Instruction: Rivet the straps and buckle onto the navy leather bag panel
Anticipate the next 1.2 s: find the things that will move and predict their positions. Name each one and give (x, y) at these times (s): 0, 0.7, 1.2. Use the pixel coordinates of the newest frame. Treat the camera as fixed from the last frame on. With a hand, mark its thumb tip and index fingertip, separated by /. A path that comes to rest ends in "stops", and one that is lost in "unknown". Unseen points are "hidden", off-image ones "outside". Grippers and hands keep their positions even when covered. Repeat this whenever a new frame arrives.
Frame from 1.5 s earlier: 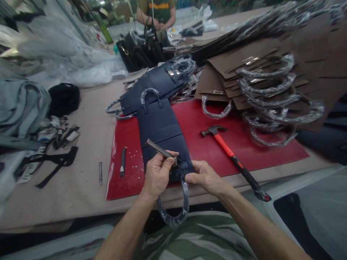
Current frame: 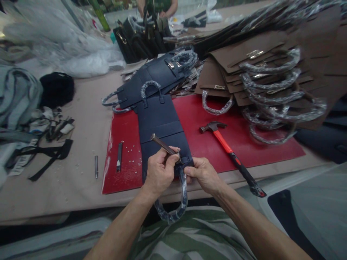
silver metal punch tool: (165, 147) (179, 159) (182, 158)
left hand: (175, 155)/(178, 150) (181, 163)/(185, 157) (182, 163)/(186, 160)
right hand: (184, 170)/(184, 173) (202, 170)/(199, 170) (225, 156)/(227, 154)

